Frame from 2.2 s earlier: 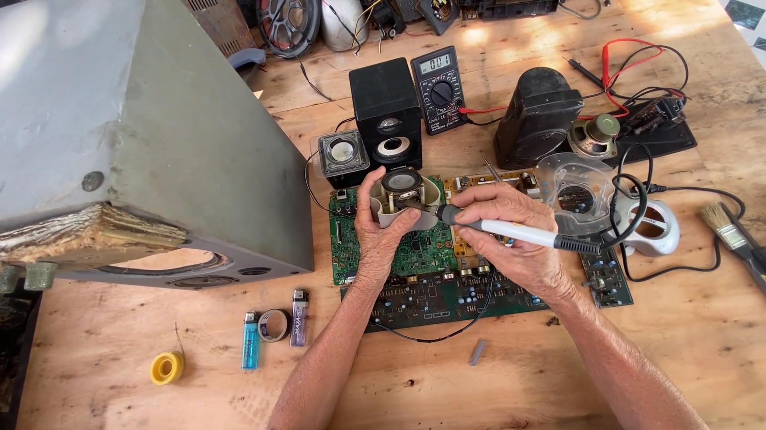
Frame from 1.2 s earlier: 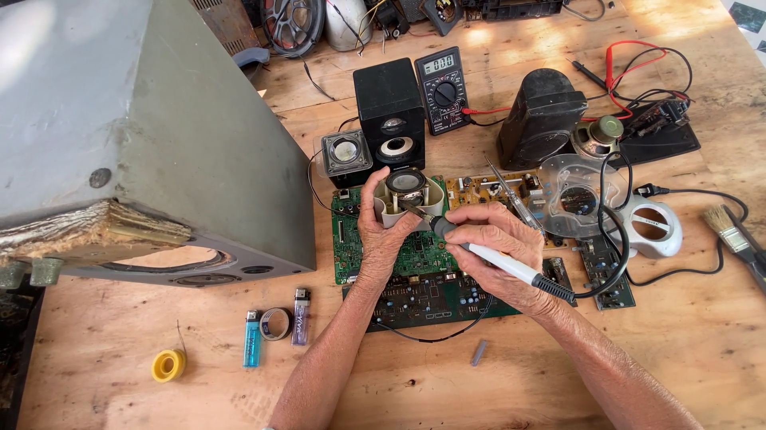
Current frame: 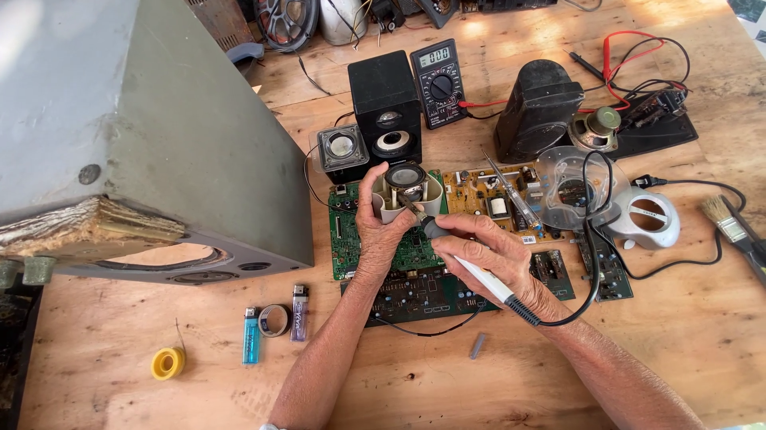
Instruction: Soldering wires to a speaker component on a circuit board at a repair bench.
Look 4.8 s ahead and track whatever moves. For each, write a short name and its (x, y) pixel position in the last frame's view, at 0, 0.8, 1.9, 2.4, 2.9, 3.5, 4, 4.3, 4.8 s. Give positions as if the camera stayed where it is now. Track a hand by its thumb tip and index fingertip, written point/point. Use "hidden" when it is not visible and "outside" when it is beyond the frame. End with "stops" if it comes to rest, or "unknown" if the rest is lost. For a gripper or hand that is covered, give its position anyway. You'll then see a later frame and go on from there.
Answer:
white and grey soldering iron: (474, 268) (509, 262) (514, 252) (510, 250) (505, 263) (504, 260) (497, 259) (496, 263) (500, 270)
right hand: (443, 251)/(435, 232) (468, 241)/(465, 238) (466, 234)/(468, 226) (462, 231)/(465, 225) (457, 241)/(459, 236) (459, 238)/(458, 232) (453, 240)/(453, 232) (454, 243)/(452, 236) (455, 247)/(455, 243)

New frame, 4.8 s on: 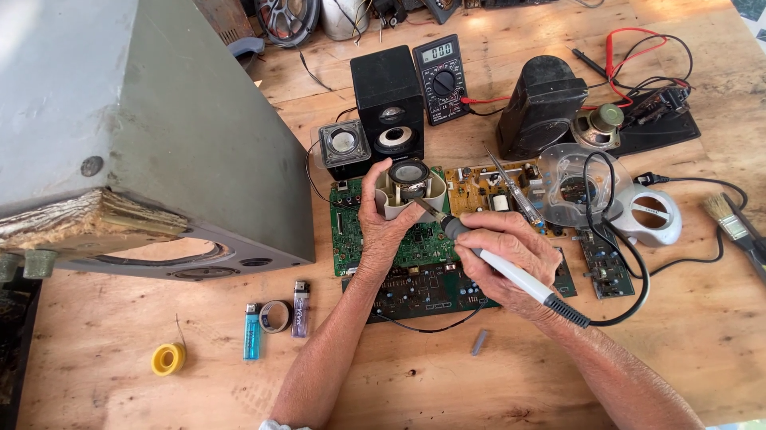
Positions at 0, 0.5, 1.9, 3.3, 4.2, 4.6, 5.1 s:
white and grey soldering iron: (504, 266) (503, 262) (501, 263) (479, 264) (476, 261) (483, 266) (495, 264)
right hand: (458, 244)/(458, 240) (457, 237)/(459, 234) (455, 240)/(457, 234) (444, 243)/(439, 236) (443, 241)/(436, 235) (448, 244)/(443, 238) (455, 241)/(454, 237)

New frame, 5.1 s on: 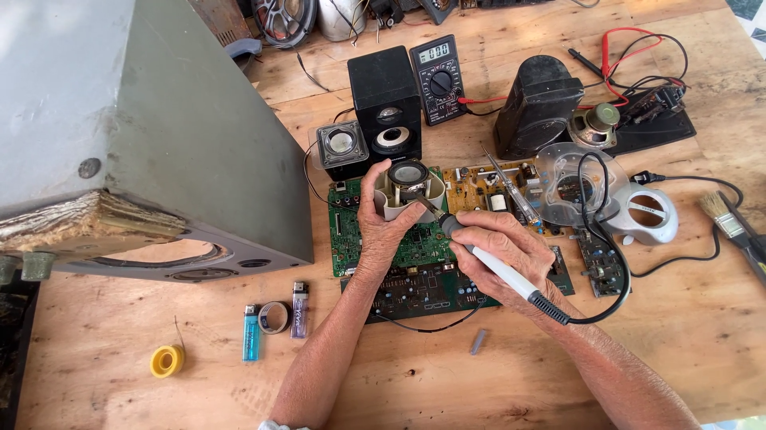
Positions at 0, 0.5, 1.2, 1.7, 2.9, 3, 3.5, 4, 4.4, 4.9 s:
white and grey soldering iron: (493, 263) (502, 263) (508, 263) (510, 257) (516, 251) (515, 251) (517, 250) (559, 194) (563, 151) (561, 149)
right hand: (453, 240)/(452, 236) (456, 237)/(458, 237) (463, 237)/(465, 236) (465, 232)/(469, 231) (471, 226)/(472, 224) (469, 226)/(471, 226) (470, 226)/(472, 226) (511, 187)/(509, 188) (526, 146)/(519, 149) (523, 142)/(517, 144)

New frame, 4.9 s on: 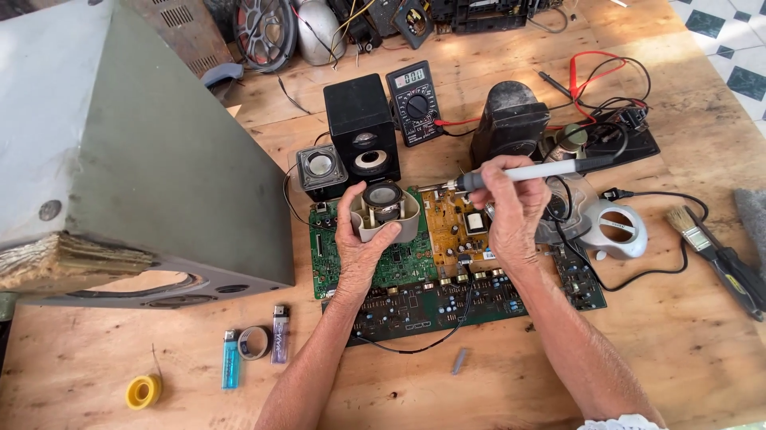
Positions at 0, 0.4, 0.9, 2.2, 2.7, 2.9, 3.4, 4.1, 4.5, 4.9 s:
white and grey soldering iron: (527, 172) (516, 176) (517, 177) (488, 205) (469, 225) (469, 230) (478, 234) (485, 250) (474, 252) (481, 258)
right hand: (491, 166)/(486, 167) (478, 170)/(476, 173) (479, 170)/(477, 174) (450, 190)/(454, 185) (430, 211)/(437, 208) (430, 214)/(436, 211) (435, 218)/(440, 216) (434, 234)/(443, 231) (429, 236)/(433, 233) (432, 239)/(438, 236)

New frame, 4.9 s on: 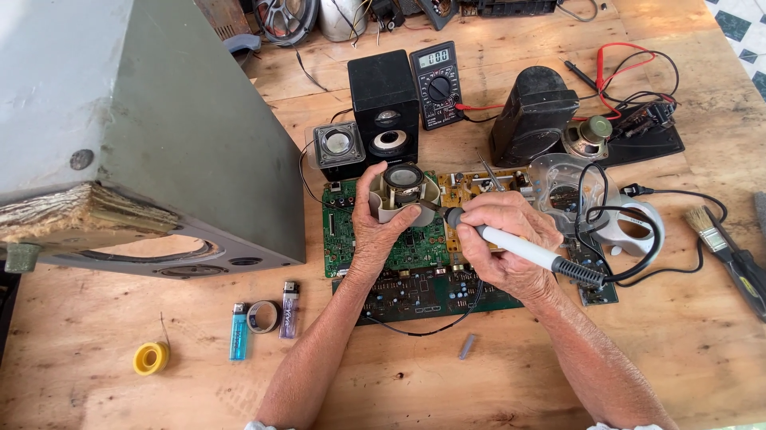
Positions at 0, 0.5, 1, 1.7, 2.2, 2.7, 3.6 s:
white and grey soldering iron: (509, 242) (498, 237) (504, 242) (487, 250) (484, 254) (476, 262) (472, 260)
right hand: (458, 220)/(465, 218) (452, 217)/(459, 215) (455, 219)/(462, 217) (445, 225)/(451, 225) (441, 231)/(447, 231) (433, 238)/(437, 236) (432, 236)/(436, 232)

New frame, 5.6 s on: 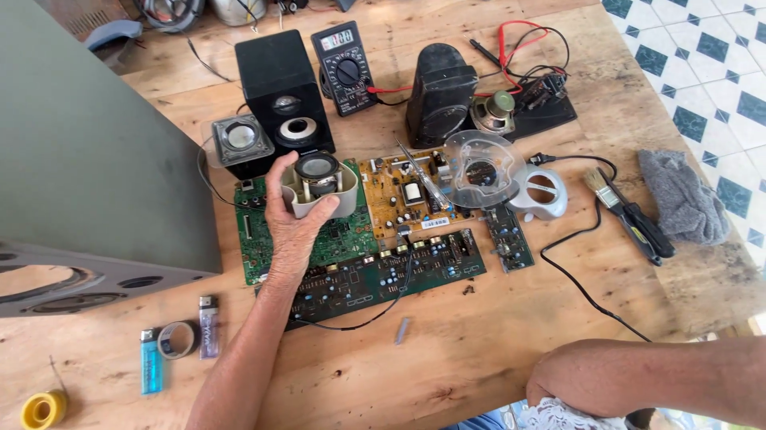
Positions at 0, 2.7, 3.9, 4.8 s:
white and grey soldering iron: hidden (603, 127) (393, 224) (379, 242)
left hand: (346, 197)/(296, 155) (328, 200)/(286, 159) (330, 191)/(284, 155) (328, 190)/(283, 154)

